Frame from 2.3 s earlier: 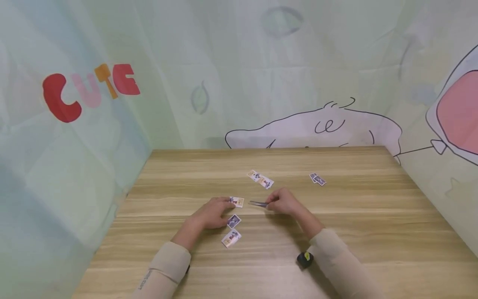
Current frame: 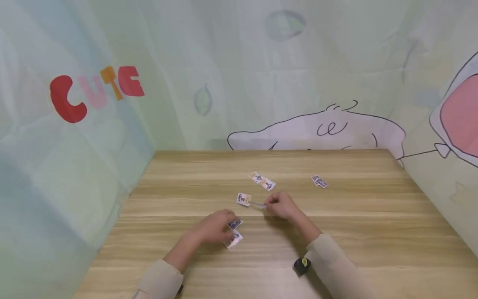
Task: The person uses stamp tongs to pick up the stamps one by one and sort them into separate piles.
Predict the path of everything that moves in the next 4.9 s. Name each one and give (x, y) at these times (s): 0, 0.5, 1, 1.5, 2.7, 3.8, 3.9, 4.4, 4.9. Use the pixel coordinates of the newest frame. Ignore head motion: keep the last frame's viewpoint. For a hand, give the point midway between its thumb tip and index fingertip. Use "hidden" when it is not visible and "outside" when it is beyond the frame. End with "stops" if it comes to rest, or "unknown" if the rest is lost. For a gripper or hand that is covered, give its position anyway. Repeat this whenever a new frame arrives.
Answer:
metal stamp tongs: (259, 205) (266, 201) (271, 195) (274, 191) (277, 196) (259, 215) (257, 217) (254, 219) (252, 219)
cream and purple stamp: (243, 199) (251, 194) (257, 187) (259, 182) stops
left hand: (227, 225) (226, 229) (226, 233) (225, 233) (225, 234) (222, 239) stops
right hand: (258, 206) (264, 202) (270, 195) (270, 191) (274, 198) (258, 215) (256, 217) (253, 218) (249, 219)

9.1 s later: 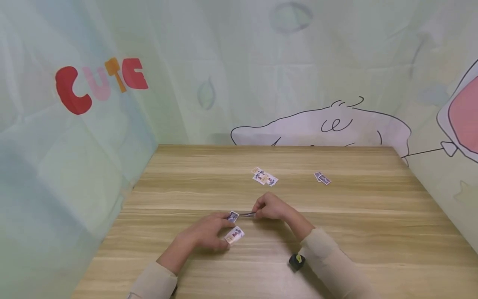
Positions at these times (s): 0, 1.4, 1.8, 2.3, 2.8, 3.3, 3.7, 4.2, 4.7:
metal stamp tongs: (249, 214) (256, 211) (267, 208) (282, 205) (292, 202) (302, 200) (313, 197) (326, 194) (335, 191)
dark blue stamp: (232, 218) (241, 211) (252, 208) (265, 203) (276, 199) (285, 194) (298, 190) (311, 186) (320, 182)
left hand: (223, 233) (223, 228) (220, 240) (218, 245) (220, 240) (219, 242) (220, 241) (221, 240) (221, 244)
right hand: (246, 214) (256, 211) (267, 209) (281, 207) (290, 204) (300, 202) (312, 199) (324, 197) (332, 195)

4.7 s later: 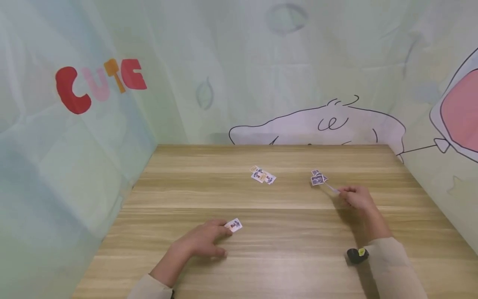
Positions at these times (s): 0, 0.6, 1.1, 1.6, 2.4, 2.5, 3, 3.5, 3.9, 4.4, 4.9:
metal stamp tongs: (332, 189) (336, 187) (337, 188) (340, 187) (333, 188) (329, 188) (313, 191) (300, 194) (285, 204) (274, 209) (267, 214)
right hand: (329, 192) (331, 190) (332, 190) (336, 190) (325, 190) (323, 191) (310, 195) (296, 199) (283, 206) (273, 212) (266, 216)

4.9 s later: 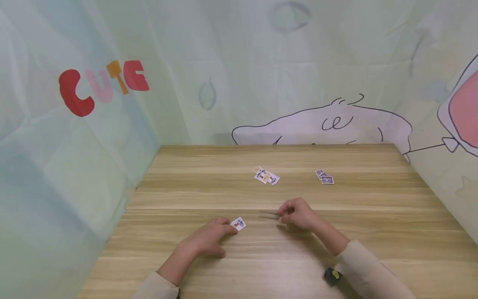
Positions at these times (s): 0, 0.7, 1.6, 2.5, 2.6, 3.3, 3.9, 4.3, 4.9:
metal stamp tongs: (271, 215) (257, 221) (253, 221) (262, 215) (264, 215) (274, 204) (276, 195) (278, 189) (282, 183)
cream and purple stamp: (238, 224) (238, 224) (238, 224) (245, 215) (246, 214) (257, 201) (261, 189) (264, 182) (267, 178)
left hand: (220, 240) (221, 240) (221, 240) (230, 228) (232, 226) (233, 217) (236, 208) (236, 203) (236, 197)
right hand: (270, 217) (256, 220) (252, 220) (262, 215) (263, 214) (273, 205) (275, 196) (276, 190) (278, 184)

